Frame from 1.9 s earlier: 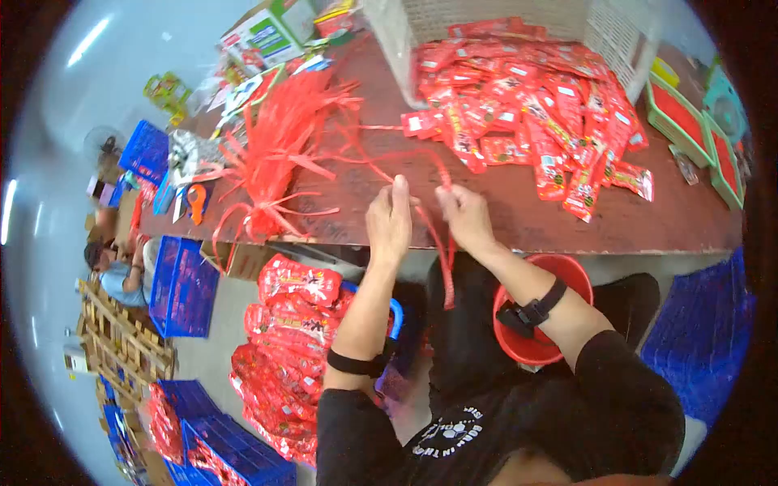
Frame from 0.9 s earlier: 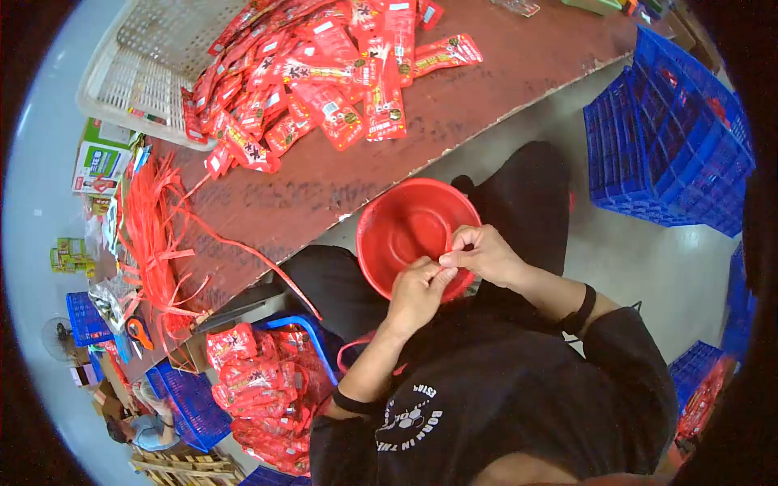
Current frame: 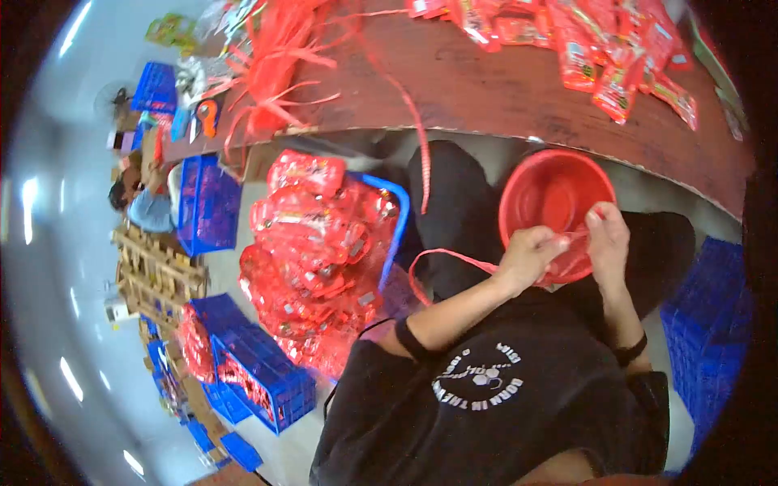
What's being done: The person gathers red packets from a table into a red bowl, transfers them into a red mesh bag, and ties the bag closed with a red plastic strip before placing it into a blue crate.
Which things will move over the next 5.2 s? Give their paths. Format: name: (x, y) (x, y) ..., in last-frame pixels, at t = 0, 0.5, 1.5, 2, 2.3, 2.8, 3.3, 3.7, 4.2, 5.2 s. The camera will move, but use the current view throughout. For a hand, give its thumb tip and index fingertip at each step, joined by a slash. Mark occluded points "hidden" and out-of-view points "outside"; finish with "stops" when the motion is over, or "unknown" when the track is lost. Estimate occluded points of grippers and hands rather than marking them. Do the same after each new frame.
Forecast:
red plastic bowl: (557, 215) (557, 215) (548, 230) (583, 220) (570, 209) (552, 224) (566, 213) stops
red mesh bag: (565, 253) (575, 249) (549, 207) (574, 216) (565, 213) (553, 220) (564, 214) stops
bunch of red packets: hidden hidden hidden hidden hidden (551, 55) (549, 55) (596, 64) (575, 105) (550, 233)
bunch of red packets: hidden hidden hidden hidden hidden (604, 83) (612, 64) (653, 110) (635, 80) (559, 237)
left hand: (564, 239)/(563, 248) (551, 236)/(540, 254) (497, 167)/(507, 175) (492, 177)/(501, 188) (498, 218)/(516, 225) (526, 200)/(520, 205) (567, 38)/(539, 23) (630, 60)/(636, 41) (589, 112)/(594, 79) (601, 52)/(573, 9)
right hand: (591, 214)/(589, 208) (600, 215)/(601, 218) (602, 188)/(596, 196) (628, 207)/(627, 208) (613, 204)/(615, 207) (595, 216)/(596, 221) (622, 41)/(658, 47) (665, 87)/(670, 71) (653, 87)/(656, 57) outside/(658, 5)

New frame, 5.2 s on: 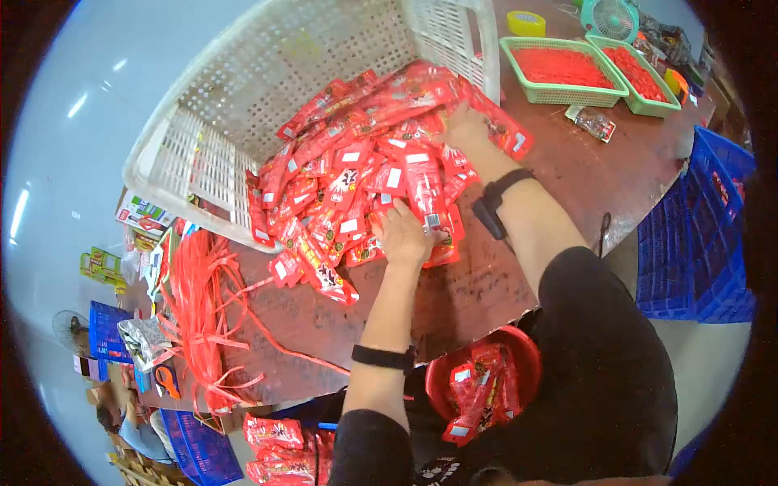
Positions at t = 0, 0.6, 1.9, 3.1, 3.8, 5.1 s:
bunch of red packets: (413, 207) (363, 326) (465, 414) hidden hidden hidden
bunch of red packets: (456, 128) (526, 255) (485, 389) hidden hidden hidden
bunch of red packets: hidden hidden (316, 280) (462, 416) (457, 399) hidden
bunch of red packets: hidden hidden (459, 177) (500, 409) (488, 384) hidden
bunch of red packets: hidden hidden hidden (382, 243) (348, 269) (470, 391)
bunch of red packets: hidden hidden hidden hidden (422, 171) (497, 381)
left hand: (440, 233)/(398, 206) (429, 338)/(411, 323) (322, 285)/(295, 265) (438, 417)/(450, 406) (355, 260)/(344, 246) (467, 398)/(456, 360)
right hand: (445, 116)/(474, 102) (515, 318)/(506, 292) (465, 188)/(476, 149) (510, 387)/(504, 388) (443, 199)/(432, 176) (489, 381)/(487, 361)

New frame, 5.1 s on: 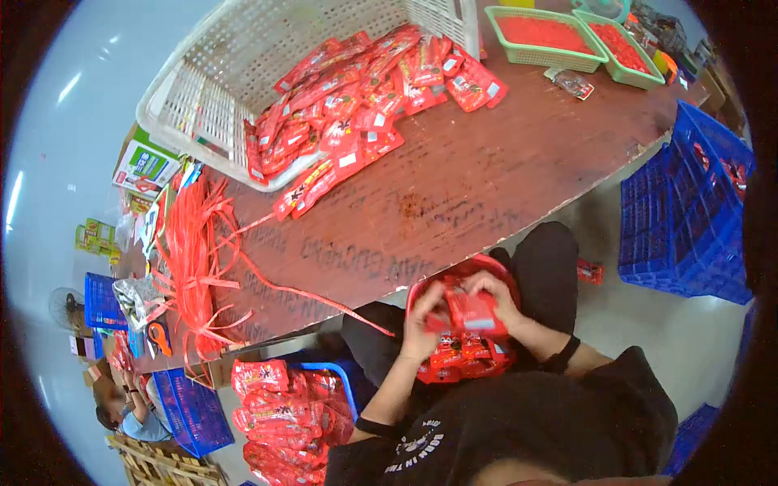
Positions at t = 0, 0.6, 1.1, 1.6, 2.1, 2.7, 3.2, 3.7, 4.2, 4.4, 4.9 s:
bunch of red packets: (477, 311) (455, 317) (455, 317) (455, 317) (455, 317) (455, 317) hidden hidden hidden hidden hidden
bunch of red packets: (331, 173) (339, 160) (318, 234) (329, 227) (324, 248) (289, 296) (455, 351) (456, 323) hidden hidden hidden
bunch of red packets: hidden (385, 95) (381, 106) (387, 141) (487, 147) (456, 185) (477, 337) (468, 313) hidden hidden hidden
bunch of red packets: hidden hidden hidden hidden hidden (324, 191) (324, 191) (323, 201) (373, 131) (365, 157) (321, 219)
bunch of red packets: hidden hidden hidden hidden hidden hidden (471, 132) (460, 145) (457, 94) (349, 85) (356, 69)
left hand: (447, 326)/(435, 283) (328, 187)/(312, 178) (326, 236)/(325, 232) (344, 254)/(329, 233) (323, 263)/(316, 247) (310, 315)/(302, 295) (451, 341)/(463, 312) (335, 211)/(331, 198) (393, 134)/(374, 112) (376, 171)/(359, 150) (343, 226)/(315, 198)
right hand: (468, 307)/(465, 285) (361, 110)/(376, 99) (367, 112)/(381, 92) (435, 167)/(422, 164) (531, 178)/(538, 173) (481, 180)/(473, 147) (485, 319)/(482, 318) (466, 149)/(466, 126) (472, 95)/(469, 75) (385, 79)/(365, 66) (393, 103)/(399, 84)

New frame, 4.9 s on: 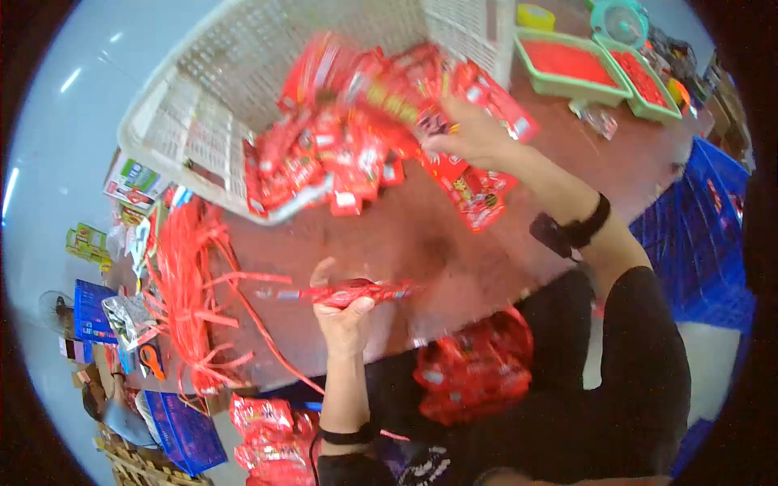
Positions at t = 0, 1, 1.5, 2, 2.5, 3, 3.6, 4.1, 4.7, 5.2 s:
red mesh bag: (477, 360) (477, 360) (477, 360) (477, 360) (476, 365) (478, 369) (474, 396) (433, 424) outside (282, 485)
bunch of red packets: (346, 293) (463, 384) (473, 374) (485, 364) (473, 369) hidden hidden hidden hidden hidden
bunch of red packets: (383, 97) (480, 404) (474, 387) (490, 369) (483, 371) hidden hidden hidden hidden hidden
left hand: (372, 300)/(336, 261) (463, 371)/(476, 349) (486, 350)/(467, 341) (484, 367)/(482, 348) (434, 354)/(440, 353) (440, 398)/(424, 388) (415, 420)/(423, 419) (464, 436)/(416, 426) outside (269, 479)/(255, 472)
right hand: (429, 146)/(435, 121) (520, 400)/(516, 397) (492, 418)/(477, 409) (508, 412)/(493, 403) (507, 313)/(504, 317) (498, 361)/(485, 351) (552, 365)/(544, 358) outside outside outside

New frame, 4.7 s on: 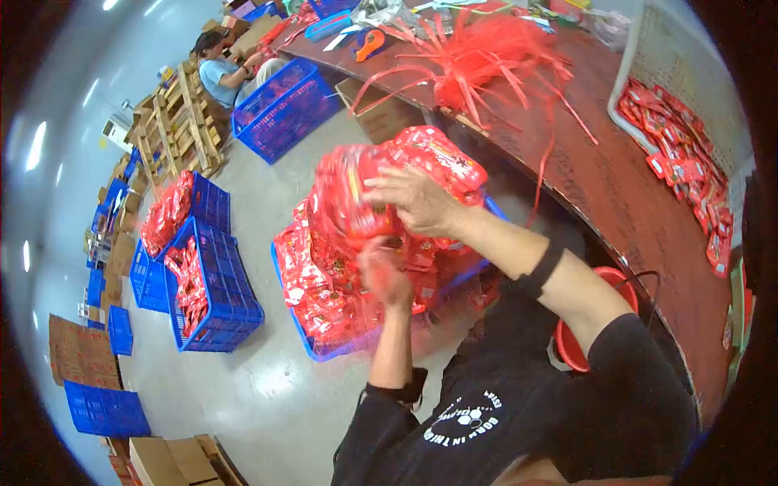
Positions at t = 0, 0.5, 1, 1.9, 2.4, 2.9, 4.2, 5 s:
red plastic bowl: (596, 318) (596, 318) (596, 318) (596, 318) (596, 318) (596, 318) (595, 344) (591, 308)
red mesh bag: (356, 197) (364, 209) (374, 204) stops
red mesh bag: (545, 164) (545, 164) (568, 210) (594, 304) (620, 327) (624, 323) (596, 330) (594, 303)
left hand: (370, 253)/(385, 242) (396, 188)/(389, 171) (532, 179)/(526, 202) (599, 288)/(593, 301) (621, 313)/(617, 321) (624, 310)/(621, 313) (570, 297)/(566, 299) (586, 309)/(584, 319)
right hand: (393, 206)/(363, 187) (400, 236)/(401, 223) (547, 223)/(549, 218) (580, 338)/(584, 327) (629, 340)/(628, 340) (633, 327)/(630, 325) (634, 346)/(634, 347) (608, 342)/(603, 343)

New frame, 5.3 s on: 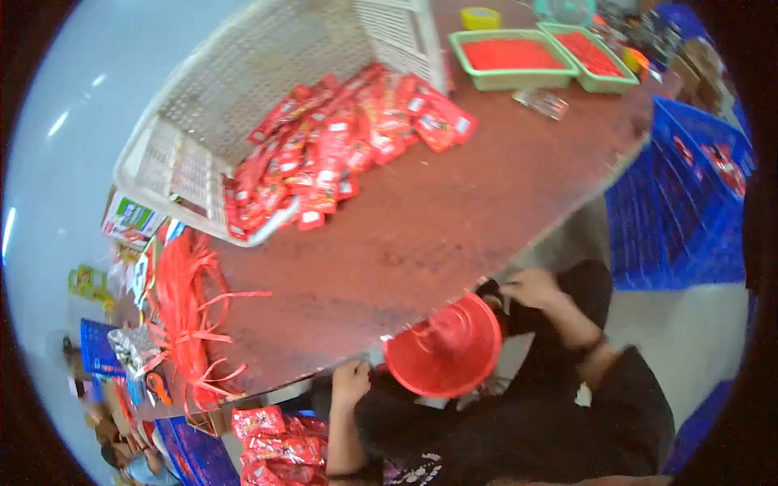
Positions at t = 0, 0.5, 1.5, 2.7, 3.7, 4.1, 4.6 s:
bunch of red packets: hidden (276, 171) (304, 192) (357, 238) (425, 361) stops
bunch of red packets: hidden (390, 135) (463, 192) (479, 268) (462, 359) stops
bunch of red packets: hidden hidden hidden hidden (285, 168) (289, 218) (293, 268)
bunch of red packets: hidden hidden hidden hidden (345, 128) (341, 139) (378, 120)
left hand: (366, 365)/(365, 373) (292, 159)/(261, 153) (318, 198)/(321, 200) (358, 234)/(318, 224) (299, 149)/(273, 143) (326, 235)/(309, 219) (295, 295)/(276, 290)
right hand: (505, 289)/(511, 289) (356, 114)/(381, 83) (450, 212)/(468, 190) (499, 299)/(499, 277) (342, 133)/(347, 116) (365, 191)/(354, 174) (376, 152)/(381, 133)

